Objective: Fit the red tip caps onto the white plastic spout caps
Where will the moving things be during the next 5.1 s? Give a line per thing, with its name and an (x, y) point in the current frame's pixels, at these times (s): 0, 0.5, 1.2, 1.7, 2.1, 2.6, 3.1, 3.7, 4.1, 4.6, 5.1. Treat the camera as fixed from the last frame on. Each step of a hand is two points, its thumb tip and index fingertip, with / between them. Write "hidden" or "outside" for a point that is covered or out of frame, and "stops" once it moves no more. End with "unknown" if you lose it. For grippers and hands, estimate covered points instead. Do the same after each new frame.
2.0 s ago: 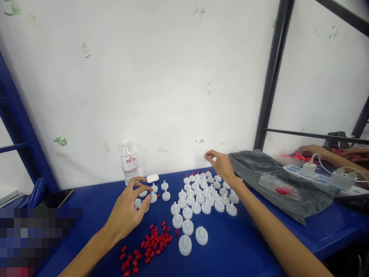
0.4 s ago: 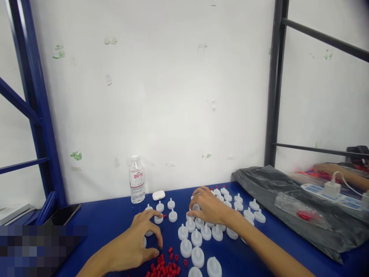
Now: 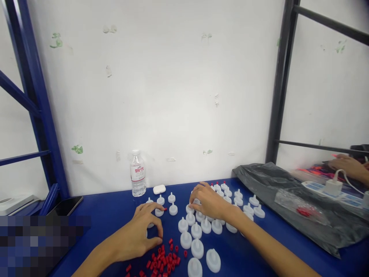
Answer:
white spout cap: (190, 218) (185, 205) (178, 214) (178, 214) (171, 216) (166, 220) (184, 198) (180, 196) stops
red tip cap: hidden (169, 214) (173, 218) (173, 215) (176, 208) (181, 200) (184, 193) (180, 191) stops
left hand: (159, 240)/(161, 238) (168, 217)/(172, 217) (171, 219)/(172, 220) (173, 216)/(173, 212) (175, 224)/(174, 199) (175, 234)/(179, 216) (159, 208)/(163, 207) (163, 215)/(167, 218) (160, 214)/(165, 209) (158, 216)/(164, 208) (165, 212)/(174, 201)
right hand: (190, 206)/(191, 206) (182, 210)/(180, 207) (175, 218)/(174, 215) (176, 217)/(173, 214) (175, 223)/(171, 217) (173, 226)/(166, 225) (184, 195)/(184, 195) (183, 202)/(189, 211) (181, 205)/(187, 212) (178, 218)/(171, 211) (175, 223)/(163, 216)

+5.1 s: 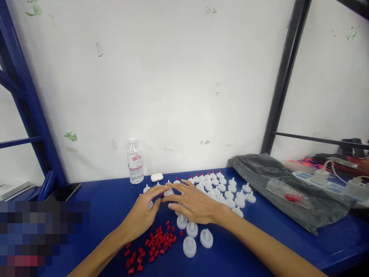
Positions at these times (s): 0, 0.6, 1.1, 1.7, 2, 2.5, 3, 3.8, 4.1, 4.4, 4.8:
left hand: (162, 197)/(171, 188) (162, 196)/(170, 187) (160, 196)/(167, 186) (162, 201)/(168, 199) (161, 202)/(166, 201) (160, 202)/(164, 204) (159, 201)/(162, 204) (166, 192)/(167, 193) (166, 193)/(168, 192) (165, 195)/(168, 193) (160, 195)/(161, 209)
right hand: (172, 207)/(161, 202) (172, 207)/(164, 200) (172, 206)/(165, 200) (176, 196)/(168, 190) (175, 197)/(168, 195) (174, 203)/(168, 201) (175, 202)/(168, 202) (175, 204)/(169, 207) (175, 202)/(168, 193) (174, 199)/(167, 188) (170, 202)/(173, 198)

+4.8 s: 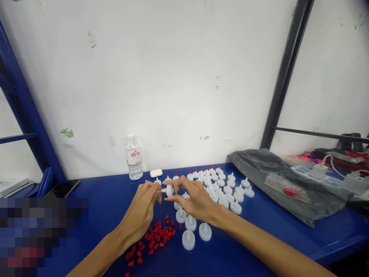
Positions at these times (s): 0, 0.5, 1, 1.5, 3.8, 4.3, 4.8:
white spout cap: (169, 190) (168, 186) (187, 176) (181, 173) (182, 177) stops
red tip cap: (160, 191) (161, 187) (181, 175) hidden (182, 172) (182, 172) hidden
left hand: (158, 191)/(160, 204) (159, 187)/(161, 198) (150, 187)/(154, 188) (150, 188)/(155, 190) (153, 190)/(157, 193) (152, 191)/(156, 193) (148, 194)/(151, 196)
right hand: (169, 197)/(171, 193) (170, 194)/(161, 181) (186, 176)/(183, 175) (179, 171)/(181, 170) unknown

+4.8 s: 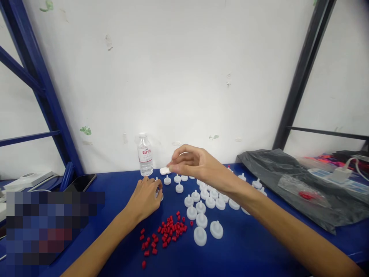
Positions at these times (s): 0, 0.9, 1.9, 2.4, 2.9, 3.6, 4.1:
white spout cap: (160, 194) (185, 177) (181, 185) (181, 186) (175, 195) (191, 173) (187, 185)
white spout cap: hidden hidden hidden (156, 212) (156, 212) (156, 212) (164, 206)
red tip cap: hidden hidden (173, 184) (174, 189) (174, 200) (188, 177) (188, 180)
left hand: (160, 190)/(162, 192) (176, 199)/(179, 198) (174, 186)/(175, 186) (176, 192)/(176, 179) (177, 204)/(183, 188) (163, 194)/(159, 199) (168, 192)/(167, 193)
right hand: (171, 167)/(173, 163) (184, 183)/(184, 174) (181, 192)/(180, 182) (181, 193)/(177, 182) (178, 200)/(170, 189) (192, 175)/(188, 169) (191, 183)/(190, 183)

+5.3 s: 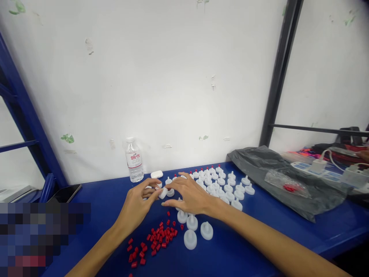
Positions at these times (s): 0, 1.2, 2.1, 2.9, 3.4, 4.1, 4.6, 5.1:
white spout cap: (163, 192) (170, 187) (167, 191) (165, 193) (179, 185) (173, 187) stops
red tip cap: hidden (159, 184) hidden hidden (175, 182) (173, 183) (172, 181) hidden
left hand: (161, 189)/(161, 184) (160, 184)/(160, 184) (159, 190)/(164, 175) (163, 190)/(171, 186) (159, 194)/(165, 190) (160, 199)/(166, 200) (160, 196)/(164, 182) (164, 191)/(163, 194)
right hand: (164, 207)/(164, 190) (169, 194)/(167, 183) (165, 199)/(160, 186) (164, 200)/(158, 187) (177, 188)/(178, 180) (174, 186)/(183, 196) (174, 184)/(180, 194) (167, 199)/(168, 189)

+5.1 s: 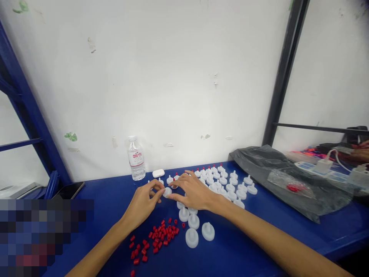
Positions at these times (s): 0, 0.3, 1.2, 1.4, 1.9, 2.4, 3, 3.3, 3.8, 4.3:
white spout cap: (167, 192) (175, 183) (175, 183) (173, 185) (172, 189) (167, 194) (164, 200) (165, 199) (180, 179) (182, 189)
red tip cap: hidden hidden hidden (163, 186) (165, 188) hidden hidden hidden (175, 176) hidden
left hand: (165, 189)/(165, 192) (167, 191)/(167, 190) (169, 206)/(171, 201) (163, 191)/(165, 185) (167, 189)/(163, 187) (165, 196)/(171, 179) (167, 209)/(175, 194) (168, 207)/(174, 192) (161, 181)/(165, 182) (158, 184)/(161, 183)
right hand: (169, 197)/(169, 187) (172, 189)/(173, 179) (173, 190)/(174, 180) (172, 191)/(172, 181) (171, 197)/(170, 187) (169, 199)/(162, 188) (166, 203)/(157, 195) (166, 202)/(157, 194) (174, 180)/(173, 178) (179, 181)/(180, 183)

